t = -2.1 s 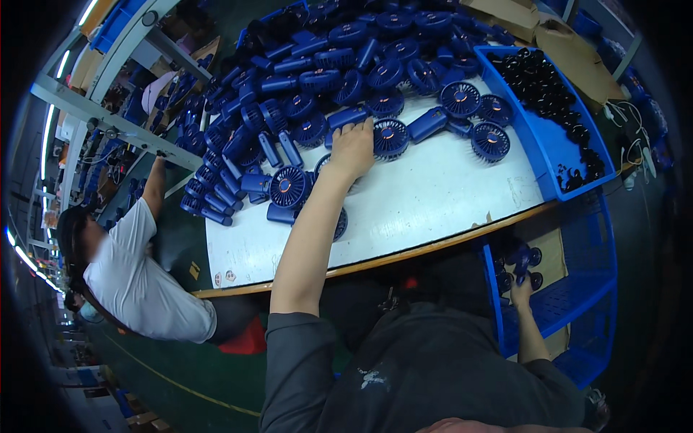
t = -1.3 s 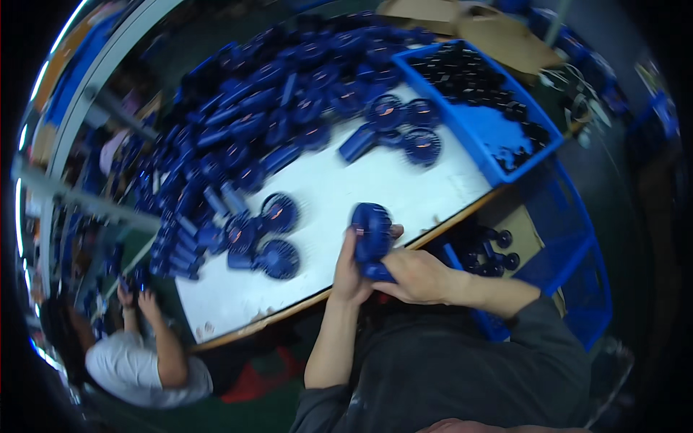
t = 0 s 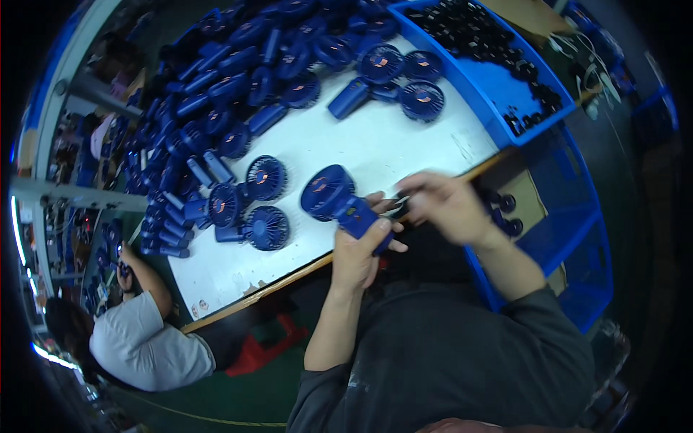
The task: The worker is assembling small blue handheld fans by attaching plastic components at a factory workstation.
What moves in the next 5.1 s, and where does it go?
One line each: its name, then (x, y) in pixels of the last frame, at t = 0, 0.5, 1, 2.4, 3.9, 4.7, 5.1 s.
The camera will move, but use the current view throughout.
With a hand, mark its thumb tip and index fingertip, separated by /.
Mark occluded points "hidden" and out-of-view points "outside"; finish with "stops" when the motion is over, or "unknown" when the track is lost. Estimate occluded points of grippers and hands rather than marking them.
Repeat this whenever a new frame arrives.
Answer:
blue handheld fan: (340, 204) (356, 225) (360, 228) hidden hidden hidden hidden
blue handheld fan: (217, 206) (217, 206) (217, 206) (359, 243) (324, 224) (325, 205) (326, 204)
black plastic clip: (397, 202) (381, 240) hidden hidden hidden hidden hidden
black plastic clip: hidden hidden hidden hidden hidden (376, 205) (360, 200)
left hand: (385, 222)/(378, 200) (387, 258)/(389, 241) (355, 234)/(381, 217) (313, 261)/(333, 208) (371, 251)/(366, 237) (371, 217)/(364, 198) (370, 219)/(368, 203)
right hand: (421, 193)/(406, 177) (396, 248)/(385, 234) (385, 265)/(372, 227) (387, 277)/(378, 249) (501, 62)/(498, 54) (390, 225)/(385, 213) (374, 212)/(367, 196)

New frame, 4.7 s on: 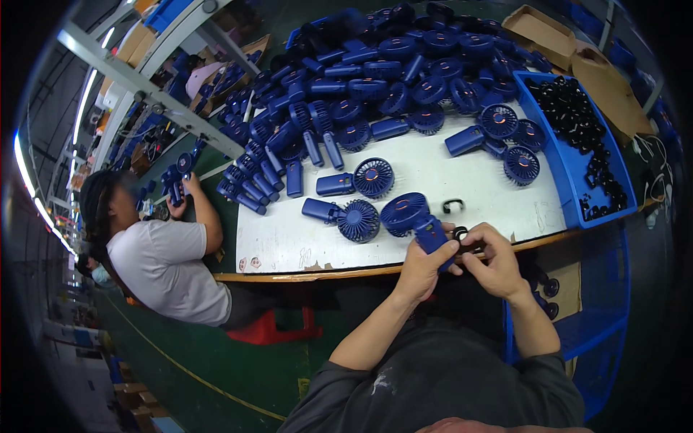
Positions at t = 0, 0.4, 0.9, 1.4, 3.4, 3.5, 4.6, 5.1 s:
blue handheld fan: (415, 222) (423, 220) (431, 231) (549, 278) hidden hidden hidden hidden
blue handheld fan: (348, 218) (348, 218) (348, 218) (347, 220) (362, 230) (362, 230) (555, 275) (535, 291)
blue handheld fan: (363, 180) (363, 180) (363, 180) (363, 180) (363, 180) (363, 180) (374, 186) (397, 217)
black plastic clip: (453, 205) (453, 205) (453, 205) (453, 205) (400, 241) (401, 242) hidden hidden
left hand: (456, 244)/(453, 227) (455, 244)/(455, 232) (428, 235)/(452, 230) (333, 232)/(343, 202) (396, 249)/(390, 235) (397, 250)/(391, 236) (355, 214)/(351, 184) (386, 227)/(376, 200)
right hand: (467, 257)/(467, 245) (461, 240)/(461, 225) (441, 272)/(441, 233) (529, 295)/(538, 285) (411, 248)/(406, 244) (411, 251)/(406, 245) (527, 292)/(534, 280) (532, 306)/(539, 301)

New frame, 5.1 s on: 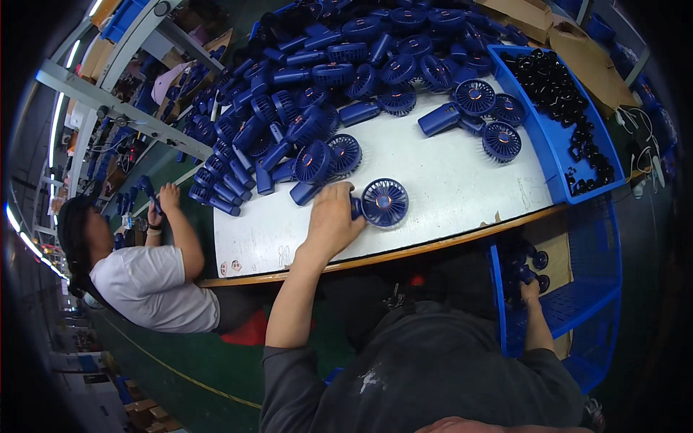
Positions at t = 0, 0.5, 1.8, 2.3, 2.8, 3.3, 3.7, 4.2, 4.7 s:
blue handheld fan: (375, 205) (421, 239) (400, 232) (431, 230) (523, 270) hidden hidden hidden hidden
blue handheld fan: (304, 128) (304, 128) (304, 128) (304, 128) (310, 126) (308, 131) (397, 225) (410, 212) (394, 210)
left hand: (363, 217)/(350, 190) (412, 225)/(420, 218) (418, 260)/(427, 250) (447, 251)/(434, 214) (309, 144)/(280, 127) (302, 150)/(279, 128) (378, 211)/(383, 198) (431, 269)/(435, 248) (436, 231)/(431, 213)
right hand: (522, 281)/(529, 276) (420, 287)/(428, 266) (420, 243)/(410, 226) (427, 269)/(430, 234) (518, 283)/(527, 276) (451, 261)/(449, 245) (401, 272)/(406, 250) (570, 138)/(569, 131) (461, 225)/(454, 199)

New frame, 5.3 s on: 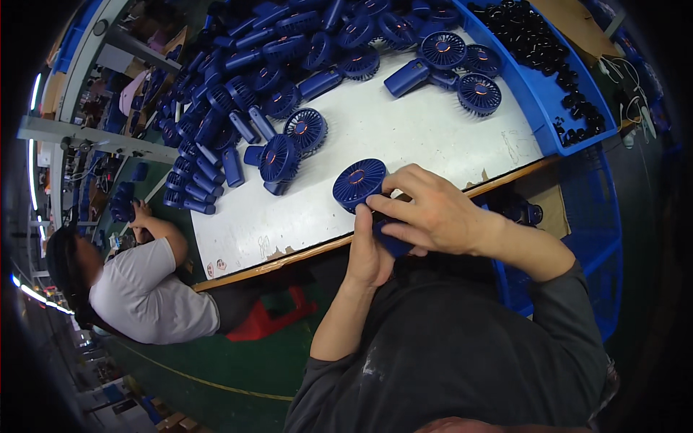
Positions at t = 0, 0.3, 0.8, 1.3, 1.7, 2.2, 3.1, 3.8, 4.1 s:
blue handheld fan: (367, 193) (433, 190) (519, 224) hidden hidden hidden hidden hidden hidden
blue handheld fan: (279, 162) (279, 162) (270, 157) (406, 215) (413, 182) (366, 191) (367, 181) (391, 194) (389, 194)
black plastic clip: hidden hidden hidden hidden hidden hidden (525, 71) (398, 200) hidden
left hand: (358, 204)/(402, 194) (431, 222)/(398, 168) (300, 174)/(255, 129) (364, 221)/(392, 173) (435, 235)/(439, 195) (413, 231)/(409, 215) (420, 205)/(411, 186) (423, 229)/(429, 212) (381, 197)/(413, 185)
right hand: (394, 225)/(376, 197) (418, 233)/(418, 203) (517, 241)/(522, 232) (428, 246)/(430, 210) (486, 173)/(480, 167) (568, 92)/(565, 91) (527, 84)/(523, 76) (419, 206)/(407, 188) (411, 237)/(398, 193)

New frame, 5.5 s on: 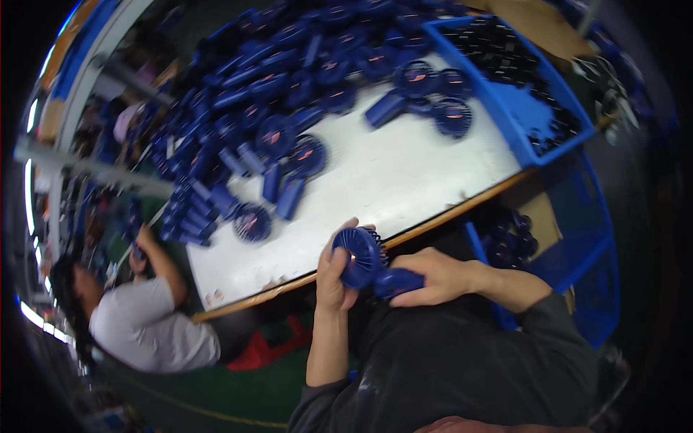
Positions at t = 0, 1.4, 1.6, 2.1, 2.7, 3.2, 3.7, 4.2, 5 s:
blue handheld fan: (368, 265) (347, 235) (356, 235) (356, 231) (511, 214) (504, 233) hidden hidden hidden
blue handheld fan: (245, 216) (245, 216) (245, 216) (245, 216) (245, 216) (256, 245) (362, 273) (348, 229) (344, 226)
black plastic clip: hidden (389, 233) (381, 235) (356, 243) hidden hidden hidden hidden hidden
left hand: (342, 256)/(360, 225) (390, 245)/(380, 235) (391, 242)/(380, 231) (363, 255)/(392, 241) (277, 216)/(229, 204) (261, 247)/(220, 239) (353, 264)/(349, 230) (388, 277)/(384, 244) (392, 253)/(388, 238)
right hand: (398, 305)/(394, 282) (394, 240)/(390, 233) (398, 244)/(393, 240) (377, 249)/(361, 232) (492, 244)/(498, 224) (491, 238)/(493, 223) (402, 309)/(396, 291) (518, 86)/(515, 79) (532, 74)/(533, 71)

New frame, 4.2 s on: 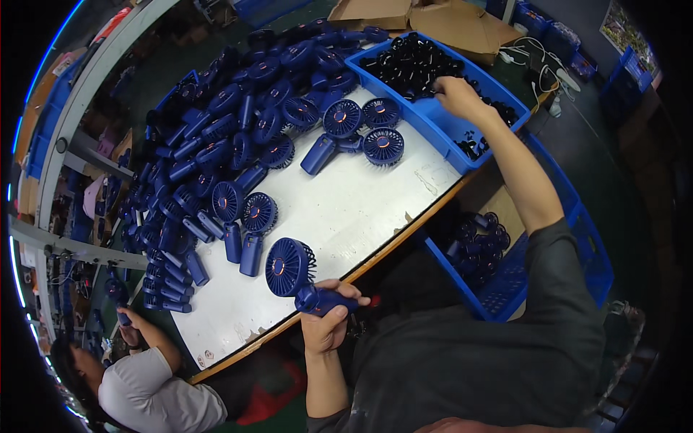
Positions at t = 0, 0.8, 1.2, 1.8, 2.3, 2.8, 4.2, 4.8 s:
blue handheld fan: (299, 277) (298, 275) (304, 266) (323, 273) (361, 258) (471, 231) hidden hidden
blue handheld fan: (228, 210) (228, 210) (228, 210) (228, 210) (228, 210) (226, 203) (302, 259) (314, 264)
black plastic clip: hidden (449, 83) (351, 262) (325, 276) hidden hidden hidden hidden
black plastic clip: hidden hidden hidden hidden hidden hidden (417, 103) (317, 272)
left hand: (346, 311)/(334, 283) (347, 289)/(341, 276) (357, 272)/(348, 255) (351, 286)/(361, 273) (391, 278)/(364, 250) (249, 228)/(217, 220) (355, 270)/(347, 251) (329, 281)/(355, 266)
right hand: (437, 96)/(433, 90) (452, 78)/(452, 74) (363, 258)/(355, 250) (344, 278)/(326, 265) (371, 287)/(365, 254) (470, 246)/(475, 236) (421, 114)/(408, 94) (335, 271)/(315, 260)

